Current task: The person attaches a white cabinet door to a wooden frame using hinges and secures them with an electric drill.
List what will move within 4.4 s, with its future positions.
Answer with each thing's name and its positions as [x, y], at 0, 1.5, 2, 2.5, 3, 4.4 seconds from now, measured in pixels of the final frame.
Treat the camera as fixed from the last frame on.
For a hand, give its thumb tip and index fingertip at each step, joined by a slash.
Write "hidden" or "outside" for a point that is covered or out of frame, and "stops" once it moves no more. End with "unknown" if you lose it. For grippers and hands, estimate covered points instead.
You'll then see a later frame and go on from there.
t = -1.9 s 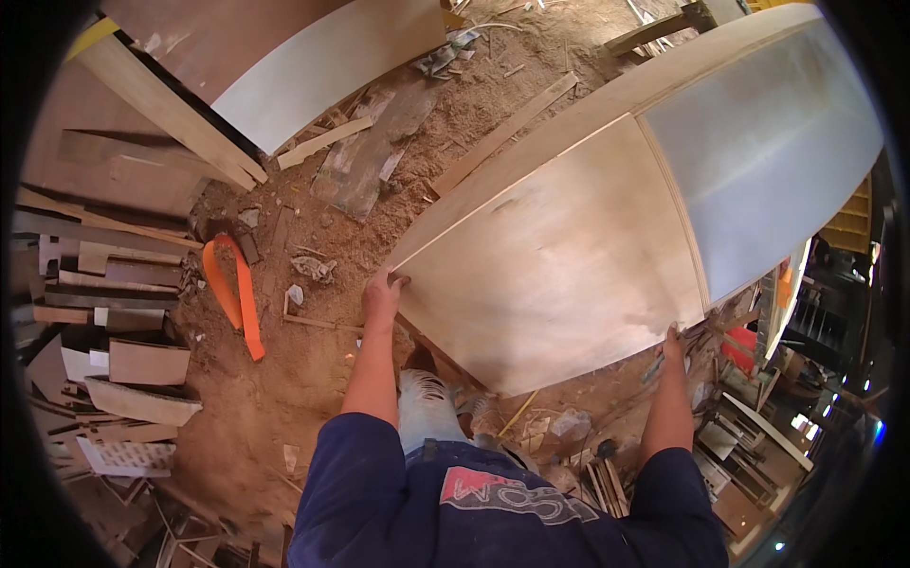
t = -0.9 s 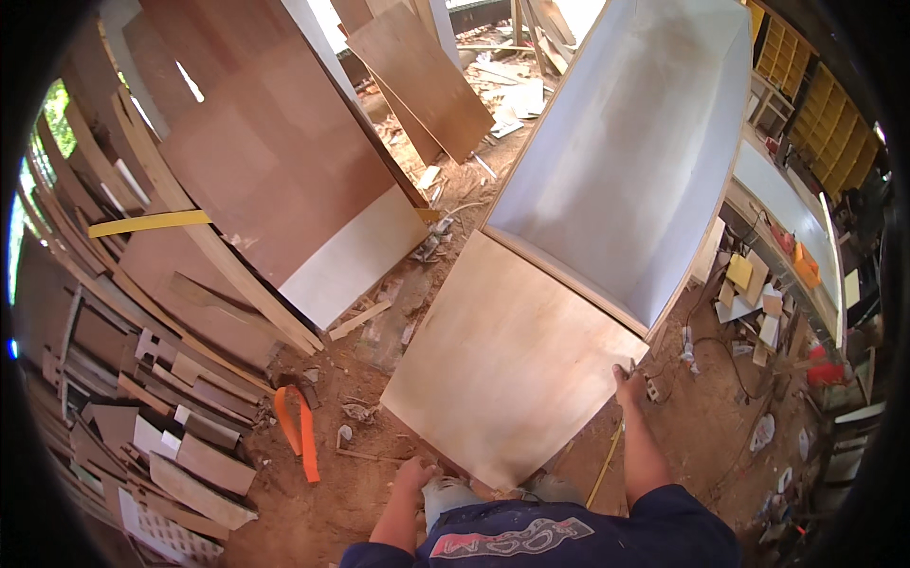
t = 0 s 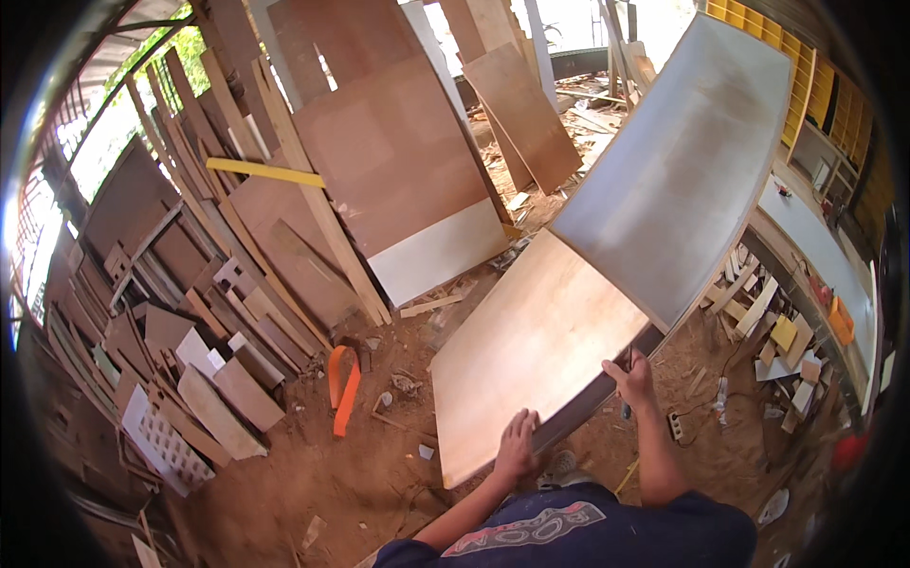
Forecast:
plywood cabinet door with white inner face: [529, 348] [433, 261] [431, 256] [428, 257] stops
grey-handled screwdriver: [627, 386] [579, 318] [559, 279] [546, 269] [547, 275] [549, 280]
left hand: [548, 442]/[535, 413] [367, 254]/[334, 251] [367, 221]/[335, 237] [368, 222]/[327, 235] [367, 223]/[328, 236] [359, 226]/[324, 240]
right hand: [609, 361]/[620, 366] [583, 325]/[584, 330] [562, 284]/[562, 292] [550, 273]/[547, 282] [551, 279]/[549, 287] [553, 283]/[551, 291]

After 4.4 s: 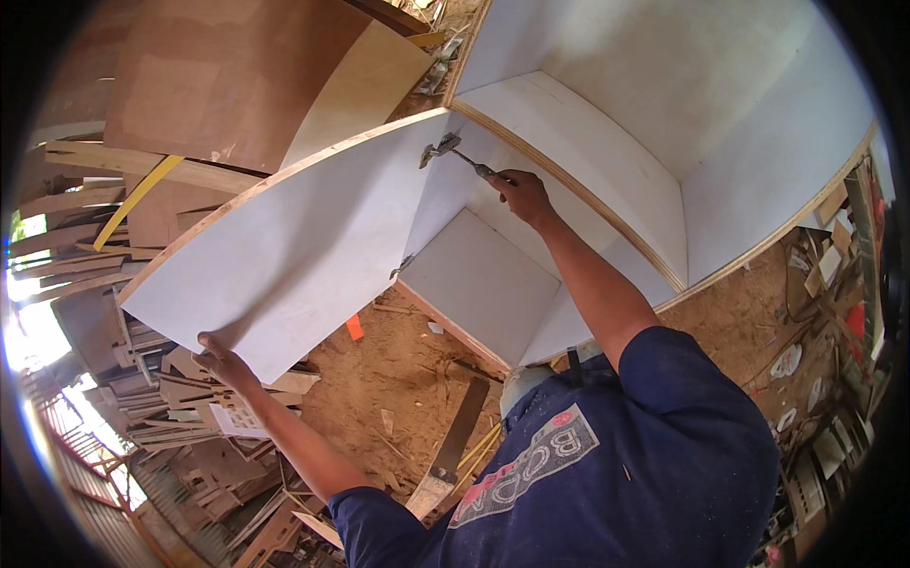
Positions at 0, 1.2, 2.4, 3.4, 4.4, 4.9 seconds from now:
plywood cabinet door with white inner face: [291, 248] [292, 250] [291, 246] [293, 261] [294, 329] [295, 336]
grey-handled screwdriver: [485, 172] [480, 170] [481, 170] [543, 291] [627, 388] [612, 385]
left hand: [201, 336]/[197, 346] [203, 336]/[195, 353] [203, 332]/[194, 348] [229, 335]/[205, 349] [248, 344]/[215, 352] [248, 344]/[215, 351]
right hand: [491, 180]/[493, 185] [487, 179]/[492, 186] [483, 179]/[495, 191] [543, 309]/[558, 306] [618, 394]/[631, 392] [603, 393]/[614, 390]

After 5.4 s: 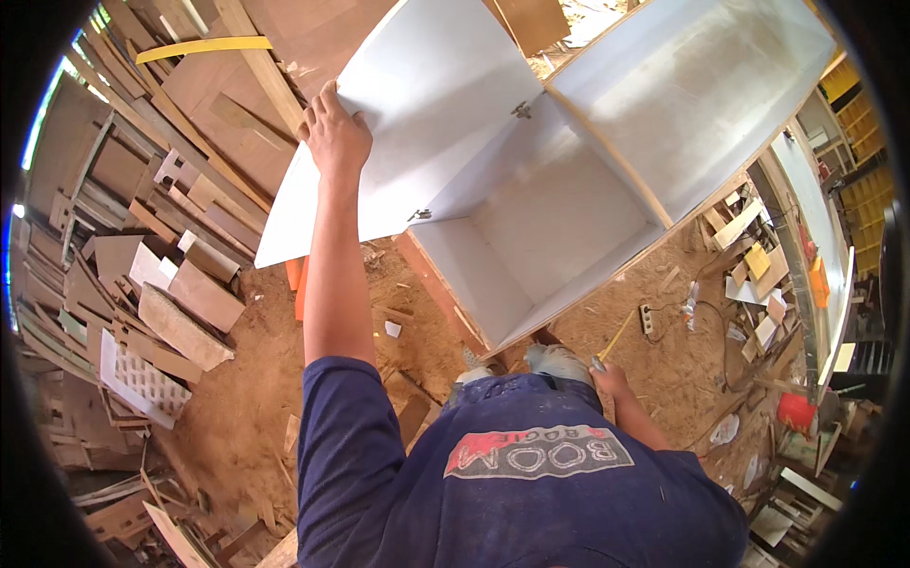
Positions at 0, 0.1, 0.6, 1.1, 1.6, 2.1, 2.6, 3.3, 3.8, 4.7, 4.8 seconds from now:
plywood cabinet door with white inner face: [405, 125] [408, 126] [409, 131] [411, 144] [418, 148] [427, 156] [496, 206] [547, 224] [543, 216] [533, 218] [533, 218]
grey-handled screwdriver: [597, 364] [596, 361] [613, 356] [627, 328] [637, 347] [634, 345] [637, 343] [661, 405] [654, 390] [600, 321] [600, 322]
left hand: [354, 114]/[332, 83] [357, 118]/[334, 86] [356, 137]/[335, 98] [371, 162]/[338, 119] [389, 186]/[352, 138] [407, 198]/[369, 151] [502, 279]/[499, 260] [600, 290]/[590, 254] [575, 313]/[562, 287] [474, 397]/[463, 393] [460, 380]/[449, 379]
right hand: [590, 369]/[597, 373] [590, 366]/[597, 370] [606, 358]/[614, 362] [626, 338]/[631, 339] [638, 356]/[641, 356] [633, 353]/[638, 352] [637, 352]/[640, 351] [656, 410]/[660, 416] [648, 396]/[652, 401] [599, 332]/[608, 333] [597, 330]/[606, 332]

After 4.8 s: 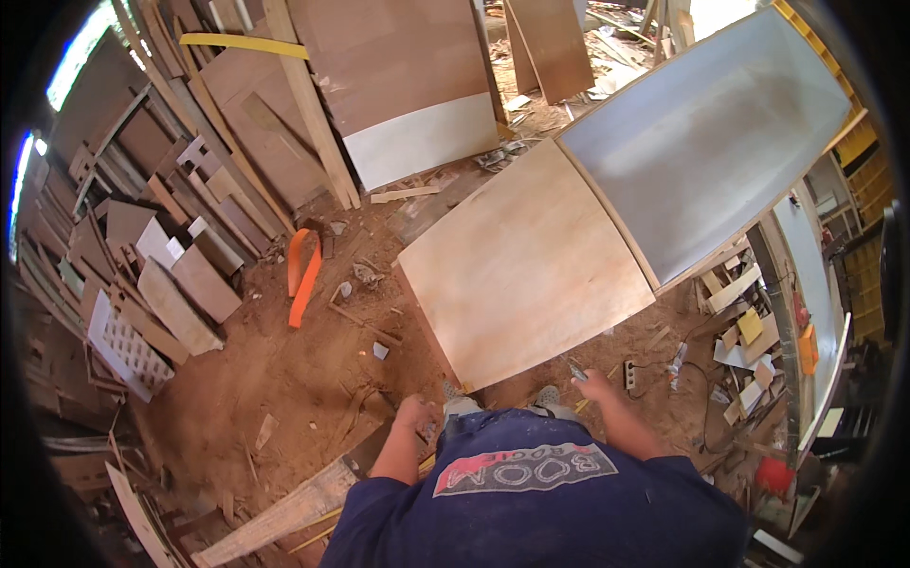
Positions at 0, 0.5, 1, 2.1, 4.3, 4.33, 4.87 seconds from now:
plywood cabinet door with white inner face: [520, 266] [520, 266] [527, 258] [519, 247] [554, 256] [556, 256] [544, 265]
grey-handled screwdriver: [577, 372] [581, 427] [555, 382] [554, 242] hidden hidden [650, 353]
left hand: [434, 408]/[424, 406] [437, 338]/[426, 332] [442, 279]/[432, 273] [480, 225]/[471, 214] [558, 145]/[542, 140] [559, 145]/[543, 142] [532, 297]/[518, 272]
right hand: [573, 380]/[582, 383] [572, 427]/[579, 430] [555, 368]/[551, 375] [546, 240]/[548, 246] [682, 298]/[677, 291] [681, 300]/[675, 294] [645, 352]/[649, 359]

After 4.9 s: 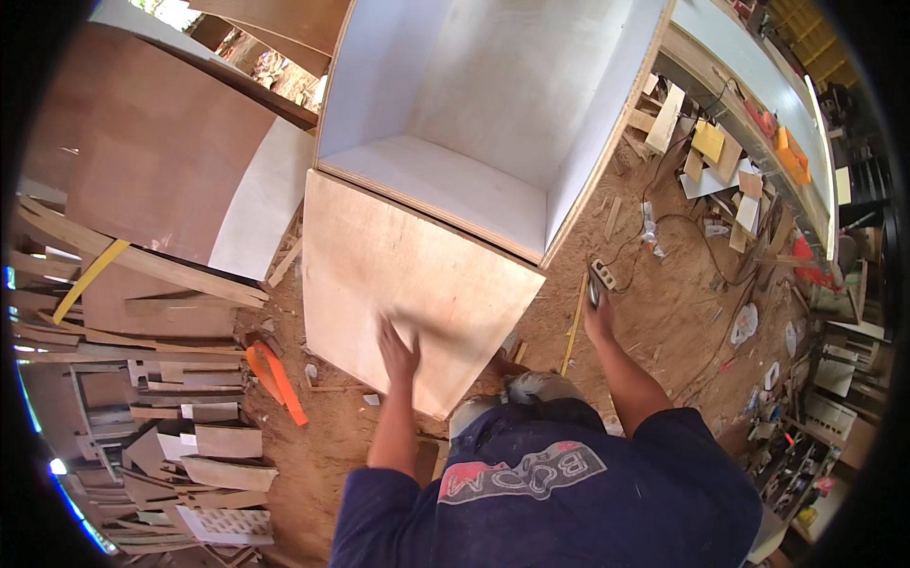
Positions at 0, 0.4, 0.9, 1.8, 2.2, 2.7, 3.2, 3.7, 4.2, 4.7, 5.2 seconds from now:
plywood cabinet door with white inner face: [409, 291] [397, 307] [397, 307] [397, 307] [397, 307] [397, 307] [397, 307] [411, 296] [410, 295] [402, 303] [406, 302]
grey-handled screwdriver: [593, 288] [579, 364] [554, 378] [647, 364] [678, 354] [717, 327] [704, 307] [662, 279] [670, 275] [677, 251] [697, 246]
left hand: [419, 332]/[391, 317] [438, 458]/[431, 453] [465, 464]/[457, 464] [482, 448]/[474, 446] [526, 396]/[520, 395] [485, 383]/[488, 379] [449, 413]/[454, 407] [453, 408]/[453, 405] [470, 387]/[473, 381] [494, 331]/[501, 323] [486, 326]/[498, 319]
right hand: [585, 293]/[595, 292] [579, 377]/[591, 372] [559, 392]/[566, 376] [643, 376]/[651, 369] [675, 364]/[678, 361] [714, 334]/[715, 336] [703, 314]/[712, 311] [662, 291]/[674, 290] [673, 288]/[682, 285] [678, 261]/[686, 257] [700, 256]/[706, 252]

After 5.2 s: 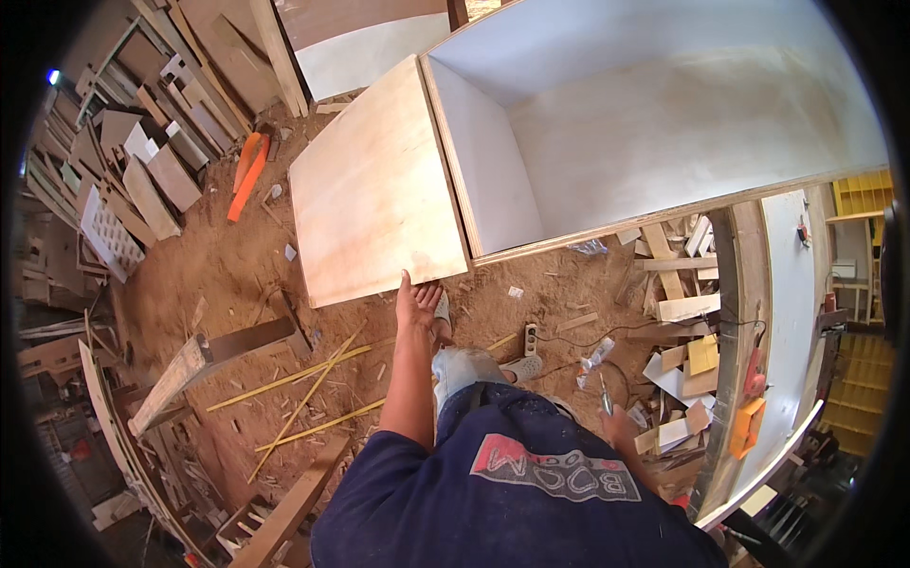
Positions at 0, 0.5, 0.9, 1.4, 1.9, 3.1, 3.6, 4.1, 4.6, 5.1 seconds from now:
plywood cabinet door with white inner face: [377, 196] [376, 191] [373, 193] [374, 193] [368, 187] [382, 172] [382, 172] [382, 172] [382, 172] hidden
grey-handled screwdriver: [607, 402] [603, 394] [605, 389] [592, 392] [559, 385] [613, 414] [645, 404] [758, 347] [758, 333] [763, 332]
left hand: [406, 272]/[419, 280] [416, 270]/[424, 274] [417, 272]/[426, 275] [423, 274]/[414, 287] [457, 276]/[441, 246] [556, 314]/[559, 301] [540, 308]/[527, 296] [646, 269]/[636, 262] [582, 298]/[565, 294] [622, 276]/[608, 269]
right hand: [600, 410]/[608, 414] [595, 402]/[601, 406] [595, 396]/[606, 400] [583, 397]/[593, 402] [551, 391]/[559, 396] [605, 415]/[601, 421] [636, 404]/[629, 410] [751, 349]/[750, 354] [759, 347]/[765, 346] [737, 370]/[739, 371]

